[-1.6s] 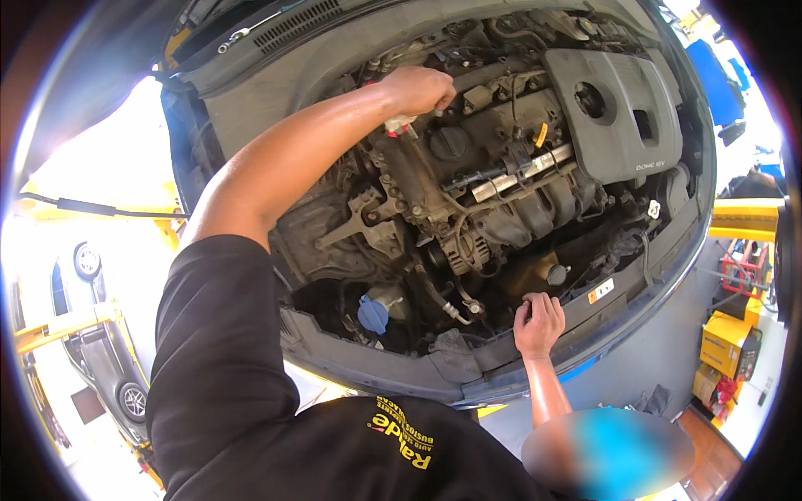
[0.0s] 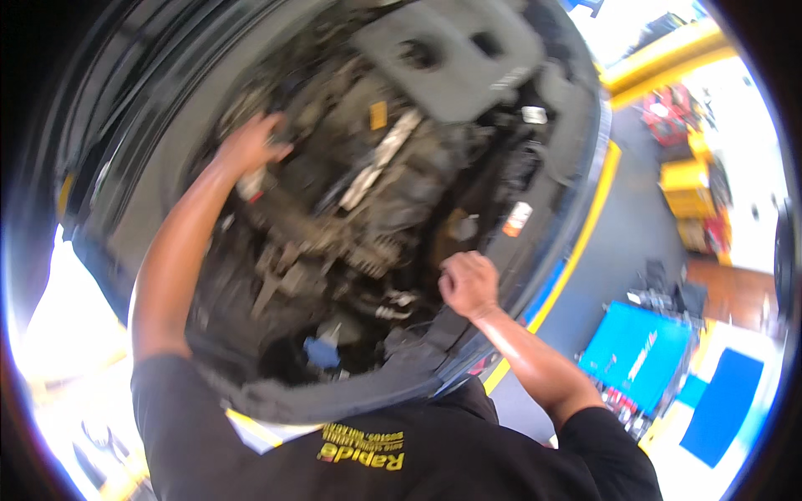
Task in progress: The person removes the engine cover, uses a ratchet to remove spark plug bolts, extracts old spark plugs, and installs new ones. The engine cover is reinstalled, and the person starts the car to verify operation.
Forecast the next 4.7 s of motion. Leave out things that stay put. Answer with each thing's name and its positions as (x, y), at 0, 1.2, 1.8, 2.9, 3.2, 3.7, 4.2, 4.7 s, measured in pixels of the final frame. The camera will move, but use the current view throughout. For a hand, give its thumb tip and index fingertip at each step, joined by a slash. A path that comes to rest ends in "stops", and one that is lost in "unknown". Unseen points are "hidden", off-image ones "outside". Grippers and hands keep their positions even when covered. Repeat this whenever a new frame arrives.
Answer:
left hand: (282, 141)/(273, 125) (281, 150)/(272, 140) (279, 151)/(274, 140) (274, 142)/(269, 136) (282, 141)/(271, 135) (280, 150)/(273, 146) (293, 138)/(277, 141) (284, 140)/(283, 129)

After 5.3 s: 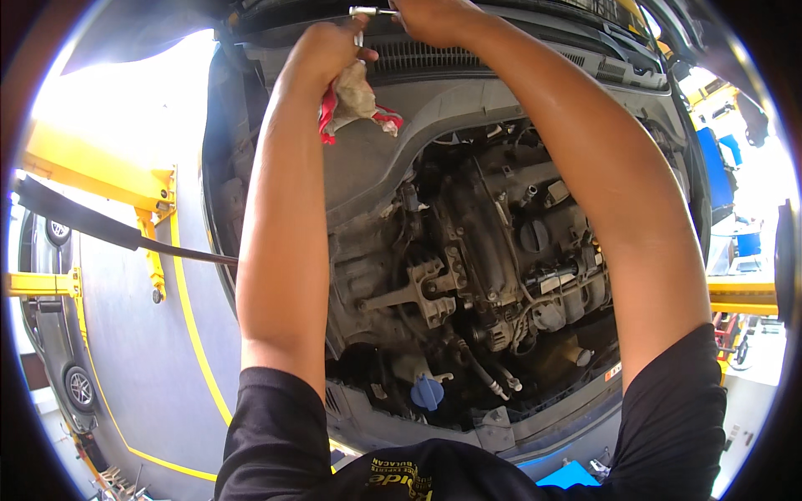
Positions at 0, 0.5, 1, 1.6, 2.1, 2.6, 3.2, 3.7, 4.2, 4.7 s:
ratchet with teal and black handle: (399, 15) (476, 44) (566, 190) (565, 193) (565, 214) (550, 211) (551, 213) (557, 198) (566, 206) (548, 176)
red and grey rag: (355, 103) (365, 76) (370, 78) (479, 237) (476, 239) (461, 225) (456, 219) (455, 217) (453, 218) (476, 242)
left hand: (365, 17)/(350, 35) (406, 2)/(399, 9) (412, 13)/(399, 7) (529, 204)/(519, 194) (529, 203)/(517, 194) (528, 199)/(514, 192) (526, 203)/(515, 198) (529, 201)/(517, 194) (526, 200)/(515, 194) (532, 195)/(516, 177)
right hand: (406, 14)/(408, 7) (445, 22)/(433, 9) (559, 187)/(543, 161) (565, 195)/(539, 178) (555, 209)/(540, 184) (548, 211)/(540, 180) (535, 194)/(547, 189) (538, 190)/(534, 169) (532, 191)/(533, 177) (555, 178)/(553, 159)

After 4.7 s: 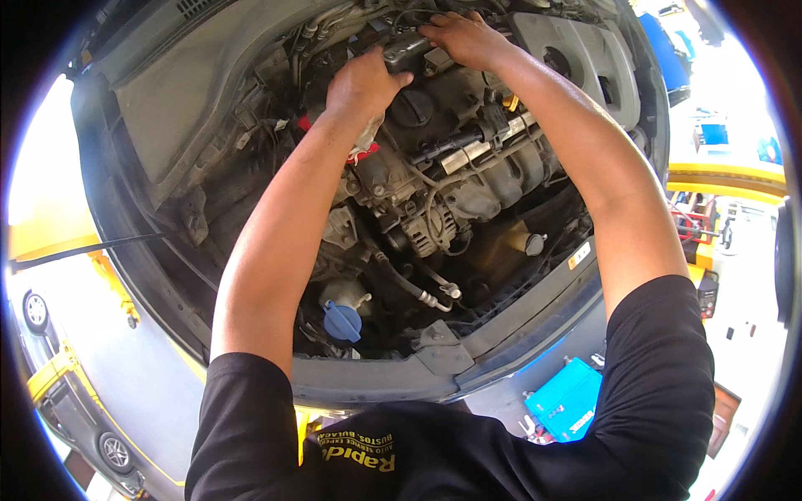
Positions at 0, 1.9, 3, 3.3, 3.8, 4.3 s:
ratchet with teal and black handle: (420, 44) hidden (239, 174) (238, 178) (252, 175) (254, 178)
red and grey rag: (357, 140) (369, 53) (268, 254) (267, 254) (273, 268) (275, 250)
black ignition coil: hidden hidden (429, 55) (410, 60) (406, 44) (403, 75)
left hand: (407, 70)/(386, 58) outside (258, 226)/(264, 251) (259, 227)/(262, 253) (273, 230)/(272, 251) (274, 233)/(270, 254)
right hand: (437, 47)/(431, 29) outside (423, 20)/outside (397, 43)/(420, 10) (408, 45)/(394, 15) (408, 82)/(389, 68)

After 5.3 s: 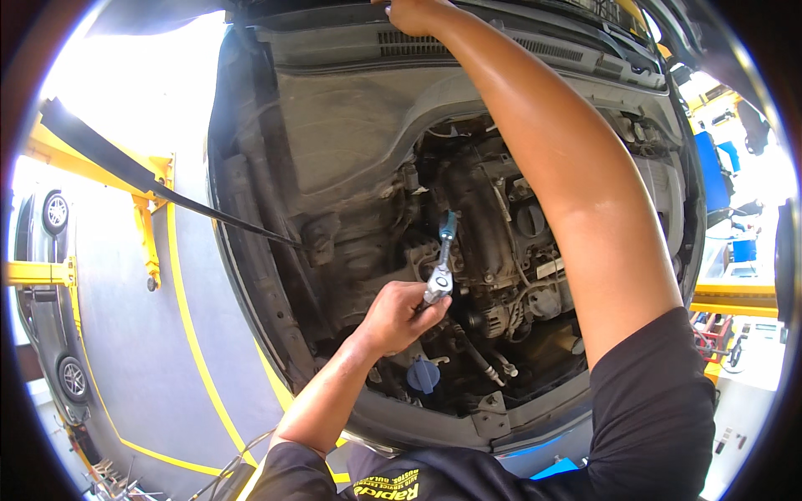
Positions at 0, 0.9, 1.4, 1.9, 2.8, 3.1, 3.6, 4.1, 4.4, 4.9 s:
ratchet with teal and black handle: (445, 250) (450, 254) outside (439, 9) (455, 50) (461, 68) (436, 62) (478, 243) (462, 240) (445, 242)
red and grey rag: hidden hidden (373, 61) (334, 21) (360, 80) (371, 107) (356, 120) (433, 359) (445, 355) (416, 347)
long extension with spark plug socket: hidden hidden (342, 110) hidden hidden (350, 118) (332, 135) (452, 341) (462, 335) (432, 331)
short extension with small socket: hidden (404, 21) (578, 56) (623, 206) (563, 193) (556, 196) (581, 220) (576, 246) (535, 253) (543, 260)
small metal bolt: hidden hidden hidden hidden hidden hidden hidden hidden (493, 296) (477, 291)
left hand: (448, 303)/(429, 307) (453, 304)/(435, 308) outside/(484, 12) outside unknown
right hand: (399, 22)/(403, 15) (411, 10)/(427, 15) (598, 51)/(579, 58) (641, 210)/(620, 203) (571, 201)/(554, 190) (564, 202)/(548, 192) (585, 227)/(571, 215) (556, 266)/(561, 242) (506, 278)/(515, 267) (502, 283)/(510, 278)

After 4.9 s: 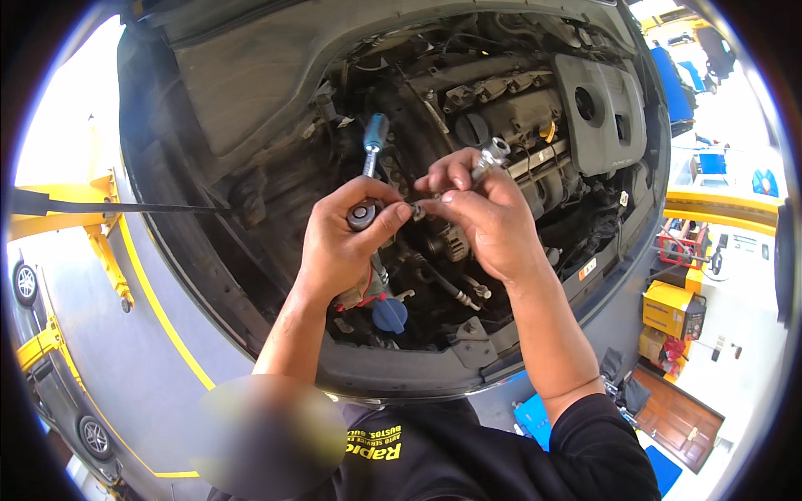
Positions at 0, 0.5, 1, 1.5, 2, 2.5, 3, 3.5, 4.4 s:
ratchet with teal and black handle: (370, 165) (367, 162) (343, 162) (338, 152) (338, 154) (340, 153) (344, 152) (344, 151) (351, 156)
red and grey rag: (363, 288) (383, 279) (376, 268) stops
long extension with spark plug socket: (377, 266) (391, 253) (377, 240) (374, 237) (373, 235) (372, 238) (372, 237) (371, 235) (375, 242)
short extension with small socket: (486, 163) (471, 169) (455, 92) (441, 96) (459, 93) (453, 98) stops
small metal bolt: (417, 210) (411, 190) hidden hidden hidden hidden hidden hidden hidden
left hand: (406, 209)/(397, 203) (405, 198)/(399, 194) (387, 178)/(379, 170) (382, 173)/(375, 168) (378, 172)/(372, 167) (381, 174)/(377, 168) (381, 176)/(377, 171) (379, 177)/(376, 171) (385, 182)/(383, 176)
right hand: (444, 196)/(452, 190) (419, 193)/(418, 182) (457, 102)/(459, 93) (449, 105)/(446, 93) (468, 89)/(459, 82) (448, 85)/(453, 78) (440, 88)/(453, 78) (452, 89)/(464, 80) (459, 90)/(455, 82)

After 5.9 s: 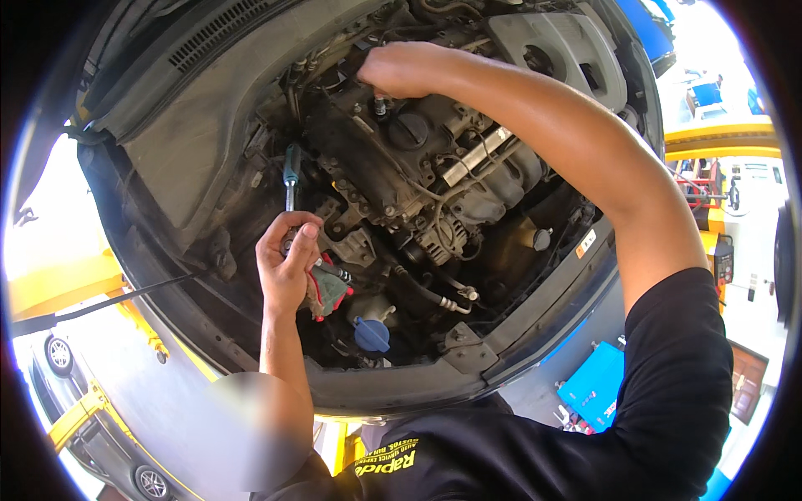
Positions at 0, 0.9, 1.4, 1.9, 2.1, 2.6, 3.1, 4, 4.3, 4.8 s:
ratchet with teal and black handle: (291, 194) (297, 200) (280, 129) (371, 176) (443, 157) (418, 22) (462, 125) (582, 246) (556, 185) (405, 72)
red and grey rag: (326, 288) (321, 300) (319, 253) (314, 357) (314, 366) (125, 87) (138, 71) (560, 229) (530, 176) (423, 97)
long extension with spark plug socket: (326, 266) (324, 279) (321, 225) (334, 330) (324, 275) (225, 13) hidden hidden hidden hidden
left hand: (313, 225)/(318, 224) (324, 228)/(327, 227) (325, 154)/(315, 169) (359, 226)/(378, 170) (356, 236)/(357, 252) (223, 27)/(209, 30) (219, 20)/(219, 14) (375, 93)/(353, 92) (368, 91)/(350, 91) (377, 97)/(353, 89)
right hand: (380, 90)/(381, 80) (386, 88)/(382, 80) (377, 104)/(370, 78) (390, 196)/(345, 112) (429, 161)/(411, 116) outside (434, 88)/(426, 72) (563, 226)/(558, 220) (532, 158)/(529, 157) (402, 102)/(388, 82)

